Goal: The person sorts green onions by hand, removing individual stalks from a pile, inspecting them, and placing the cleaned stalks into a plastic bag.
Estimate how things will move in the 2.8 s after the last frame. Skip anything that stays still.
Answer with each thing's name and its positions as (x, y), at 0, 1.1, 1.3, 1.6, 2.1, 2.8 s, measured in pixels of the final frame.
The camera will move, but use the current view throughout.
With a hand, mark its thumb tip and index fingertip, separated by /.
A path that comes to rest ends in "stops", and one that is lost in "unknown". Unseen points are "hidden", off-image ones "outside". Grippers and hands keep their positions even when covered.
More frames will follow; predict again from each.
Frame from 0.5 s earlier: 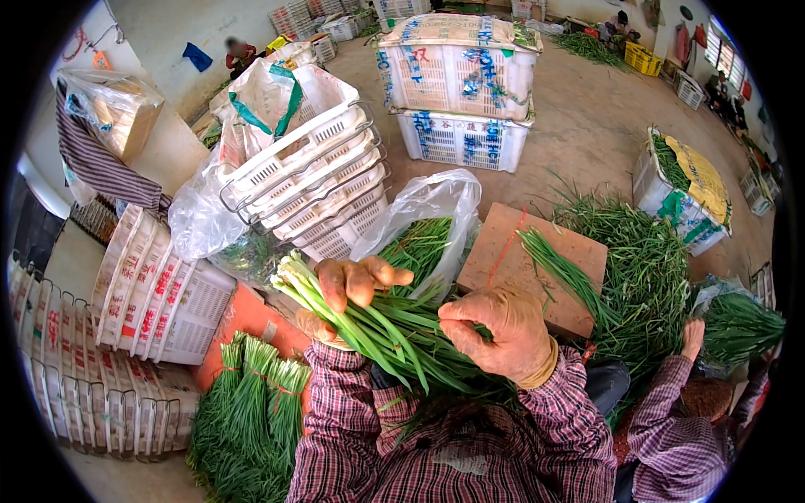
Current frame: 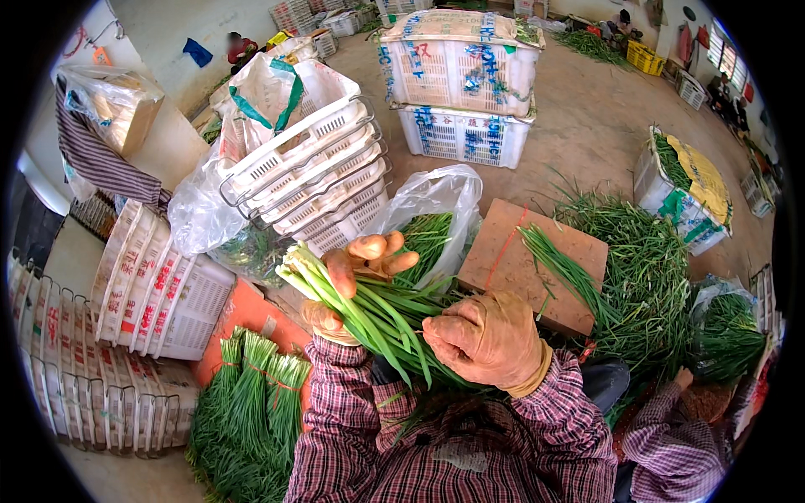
left hand: (341, 327)/(341, 296) (321, 339)/(318, 319) (317, 342)/(314, 323) (313, 341)/(309, 322) (309, 338)/(303, 317) (345, 309)/(346, 279)
right hand: (436, 335)/(440, 326) (433, 344)/(436, 321) (436, 338)/(441, 328) (461, 339)/(467, 328) (510, 360)/(515, 353) (430, 355)/(421, 330)

